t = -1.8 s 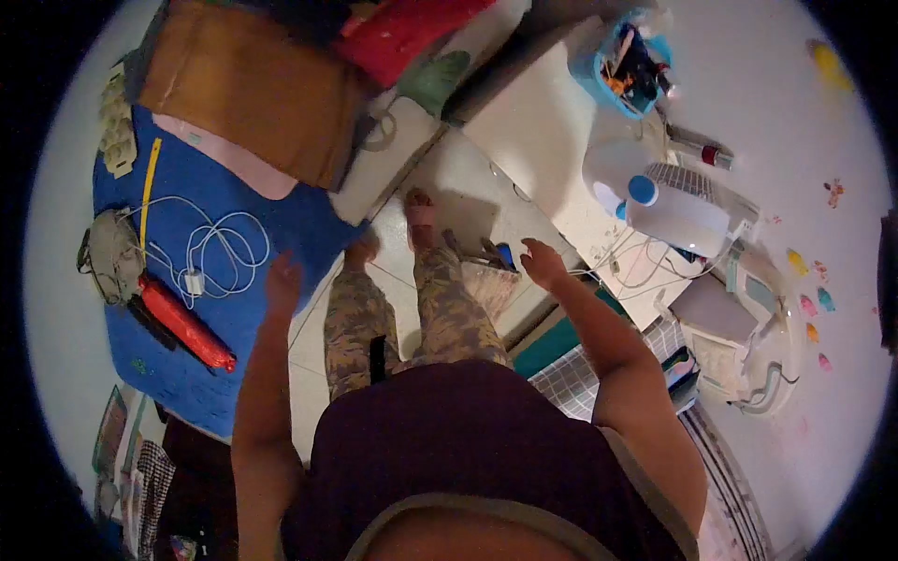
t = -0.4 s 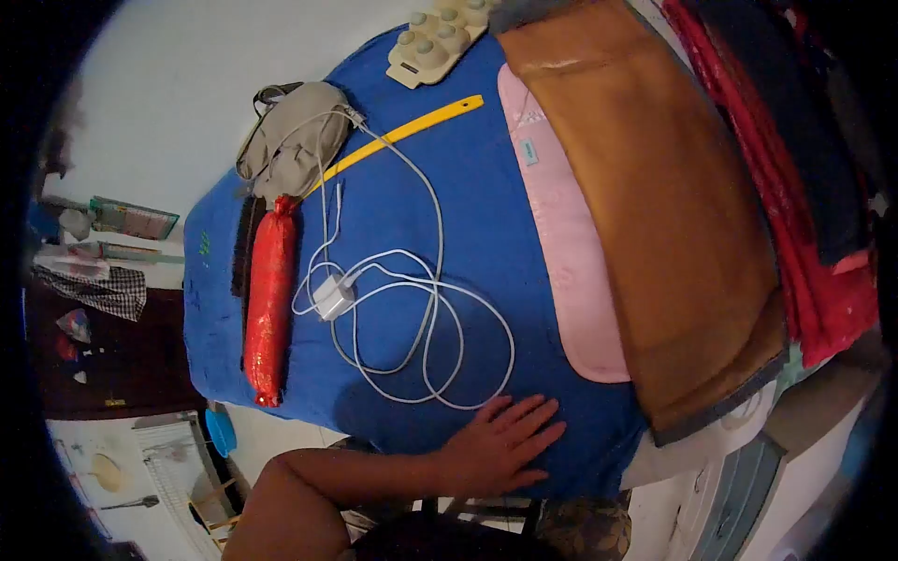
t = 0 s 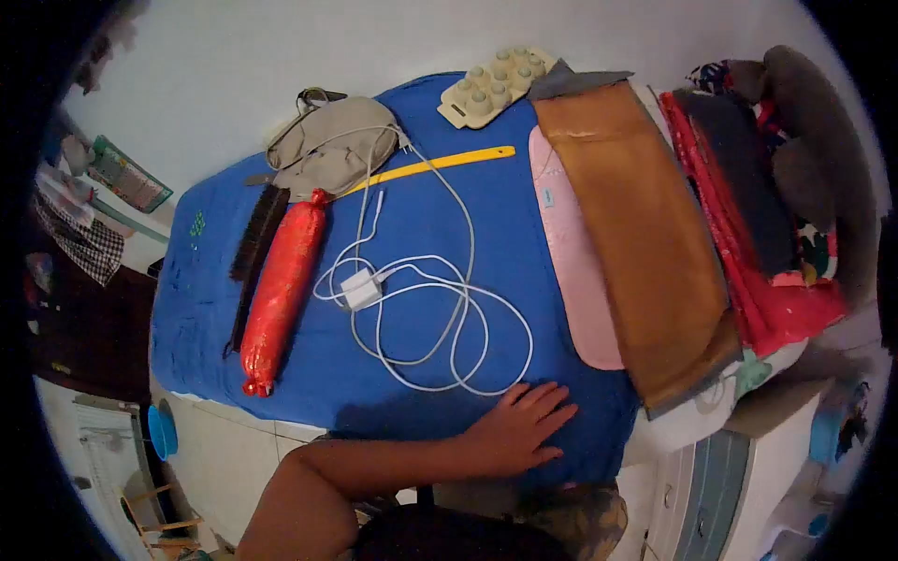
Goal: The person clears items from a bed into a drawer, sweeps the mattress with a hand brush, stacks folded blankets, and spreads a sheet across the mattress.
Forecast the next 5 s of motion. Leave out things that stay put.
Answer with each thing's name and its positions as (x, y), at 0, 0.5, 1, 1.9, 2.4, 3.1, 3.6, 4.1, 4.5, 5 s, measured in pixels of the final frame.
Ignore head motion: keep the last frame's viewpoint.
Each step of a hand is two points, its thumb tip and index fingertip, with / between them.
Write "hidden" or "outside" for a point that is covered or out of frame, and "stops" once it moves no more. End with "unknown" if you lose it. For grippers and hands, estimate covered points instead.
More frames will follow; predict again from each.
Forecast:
yellow back scratcher: (414, 168) (414, 168) (418, 170) (335, 157) (232, 288) (472, 524) (549, 549) outside (626, 535) (670, 508)
left hand: (557, 451)/(571, 406) (515, 370)/(523, 335) (361, 188)/(366, 172) (297, 159)/(310, 146) (200, 331)/(198, 330) outside outside outside outside (465, 448)/(462, 416)
right hand: (579, 491)/(589, 483) (623, 410)/(632, 386) (601, 395)/(603, 379) (605, 401)/(606, 385) (607, 395)/(611, 380) outside outside outside outside (671, 542)/(672, 533)

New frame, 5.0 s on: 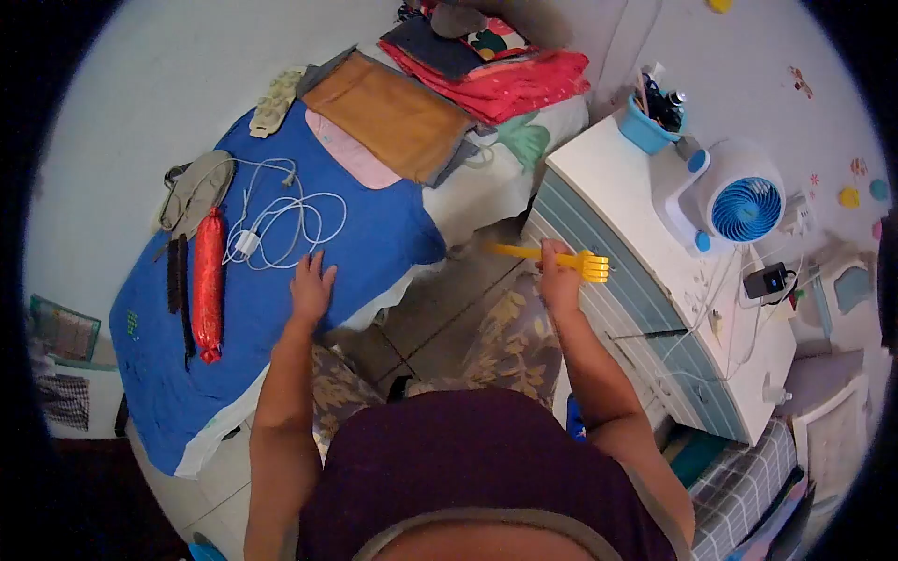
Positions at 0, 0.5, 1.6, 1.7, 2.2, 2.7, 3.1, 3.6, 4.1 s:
yellow back scratcher: (544, 255) (522, 242) (482, 260) (482, 261) (507, 246) (499, 243) (493, 246) (455, 302) (462, 298)
white and black sneaker: hidden hidden hidden (410, 309) (395, 320) stops
right hand: (542, 253)/(542, 252) (530, 233)/(525, 235) (468, 264)/(471, 262) (471, 263)/(474, 260) (504, 240)/(506, 244) (498, 237)/(502, 240) (487, 246)/(492, 244) (460, 300)/(462, 296) (452, 290)/(452, 290)

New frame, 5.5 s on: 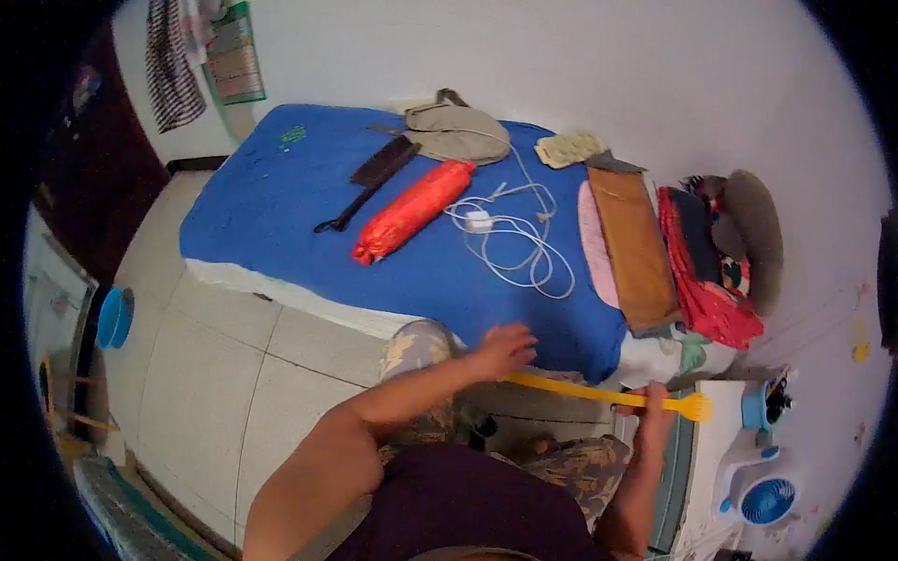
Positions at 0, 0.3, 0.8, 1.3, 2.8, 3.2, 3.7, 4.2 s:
yellow back scratcher: (596, 396) (584, 376) (365, 213) (323, 230) stops
white charger with cable: (478, 222) (478, 222) (478, 222) (478, 222) (491, 269) (442, 271) (462, 292) (466, 283)
left hand: (530, 358)/(531, 340) (491, 390)/(497, 369) (353, 291)/(358, 302) (323, 268)/(322, 269) (489, 276)/(495, 258) (457, 277)/(453, 266) (457, 307)/(474, 279) (463, 294)/(461, 284)
right hand: (654, 383)/(640, 392) (670, 346)/(653, 358) (587, 331)/(580, 332) (587, 324)/(588, 323) (575, 324)/(581, 320) (578, 324)/(586, 318) (571, 328)/(580, 319) (570, 330)/(583, 316)

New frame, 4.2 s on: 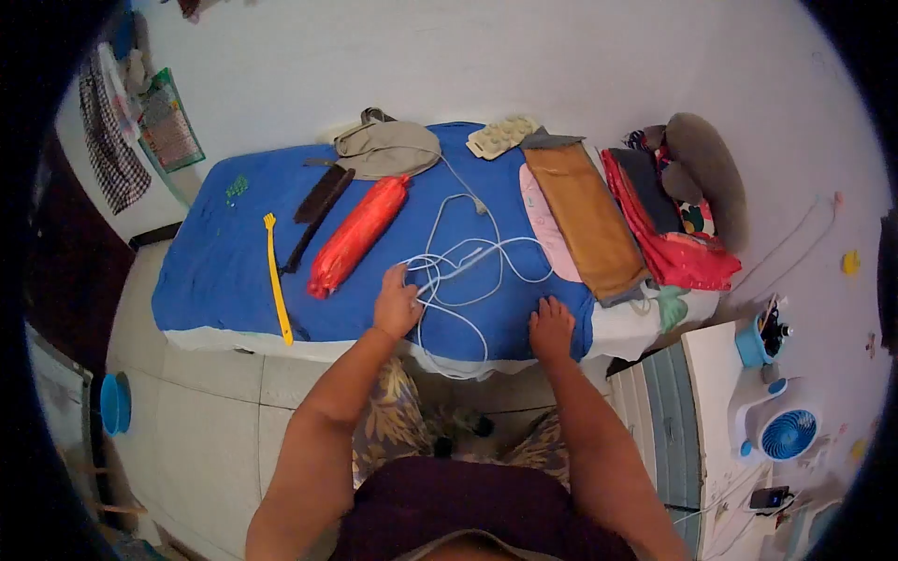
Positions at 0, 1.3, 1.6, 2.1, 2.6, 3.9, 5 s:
white charger with cable: (418, 295) (440, 370) (457, 366) (579, 412) (628, 436) (653, 433) (681, 462)
blue-gray nightstand drawer: (671, 424) (671, 424) (671, 424) (671, 424) (671, 424) (662, 432) (636, 432)
left hand: (416, 306)/(412, 297) (463, 359)/(454, 356) (477, 349)/(465, 347) (576, 378)/(576, 387) (621, 409)/(627, 393) (471, 311)/(473, 312) (469, 309)/(470, 311)
right hand: (533, 316)/(544, 299) (563, 364)/(470, 363) (539, 452)/(500, 414) (604, 392)/(593, 380) (620, 427)/(619, 408) (638, 442)/(652, 431) (657, 466)/(663, 463)

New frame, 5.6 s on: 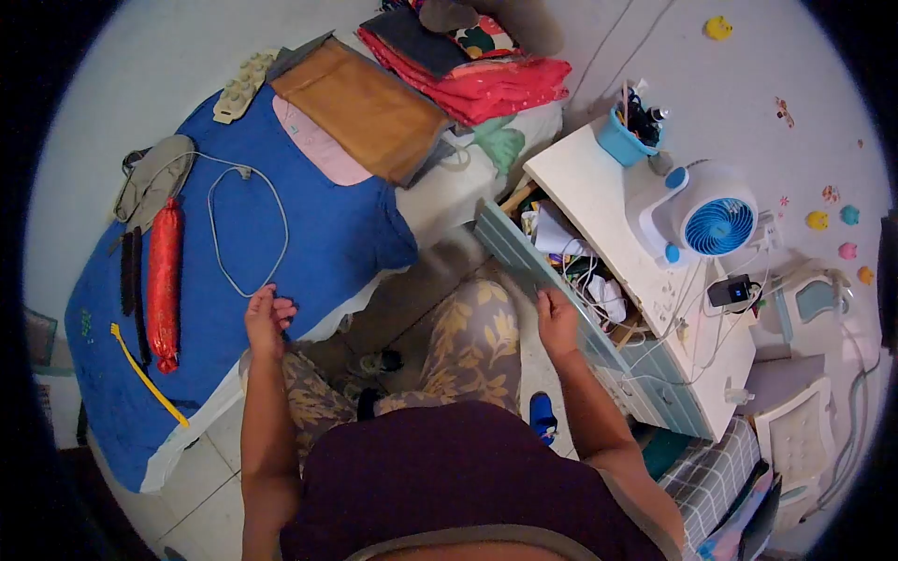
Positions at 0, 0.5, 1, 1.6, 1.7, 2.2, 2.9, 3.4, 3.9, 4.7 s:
blue-gray nightstand drawer: (550, 285) (541, 274) (555, 231) hidden hidden hidden hidden hidden hidden hidden
left hand: (267, 290)/(273, 286) (264, 290)/(273, 288) (263, 294)/(272, 289) (245, 418)/(236, 408) (250, 446)/(236, 436) (253, 484)/(232, 478) (264, 486)/(259, 472) (254, 497)/(251, 482) outside outside
right hand: (549, 296)/(553, 293) (562, 289)/(564, 288) (574, 255)/(582, 249) (306, 292)/(287, 275) (291, 305)/(270, 291) (285, 307)/(265, 279) (330, 348)/(303, 334) (304, 357)/(290, 346) (223, 371)/(224, 362) (123, 465)/(123, 458)

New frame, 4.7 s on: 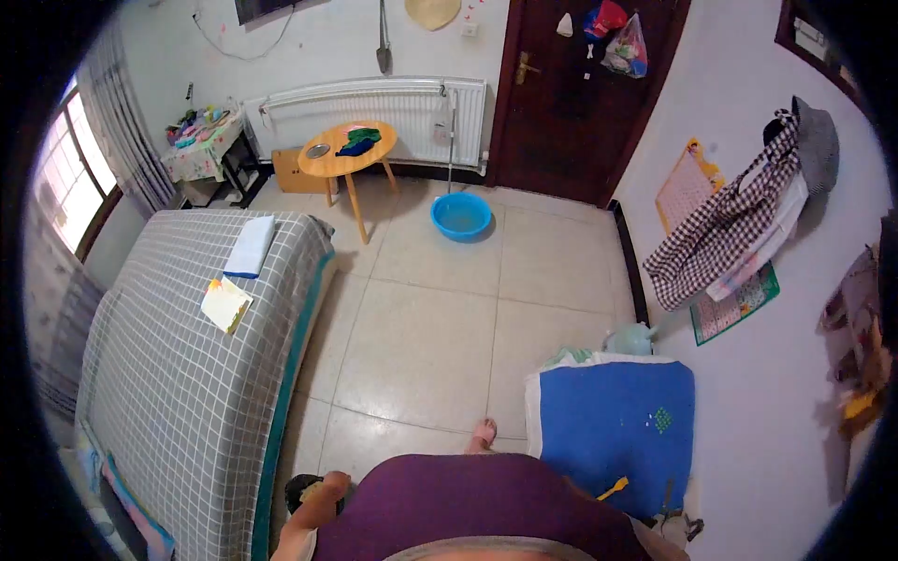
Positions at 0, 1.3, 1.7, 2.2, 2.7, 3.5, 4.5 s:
left hand: (347, 489)/(347, 484) (515, 295)/(519, 296) (469, 380)/(468, 378) (498, 393)/(501, 392) (558, 447)/(557, 443) (550, 468)/(547, 465) (551, 501)/(549, 499)
right hand: (549, 483)/(551, 483) (431, 479)/(433, 481) (434, 510)/(435, 514) (398, 539)/(398, 542) (415, 551)/(412, 553) (576, 557)/outside outside

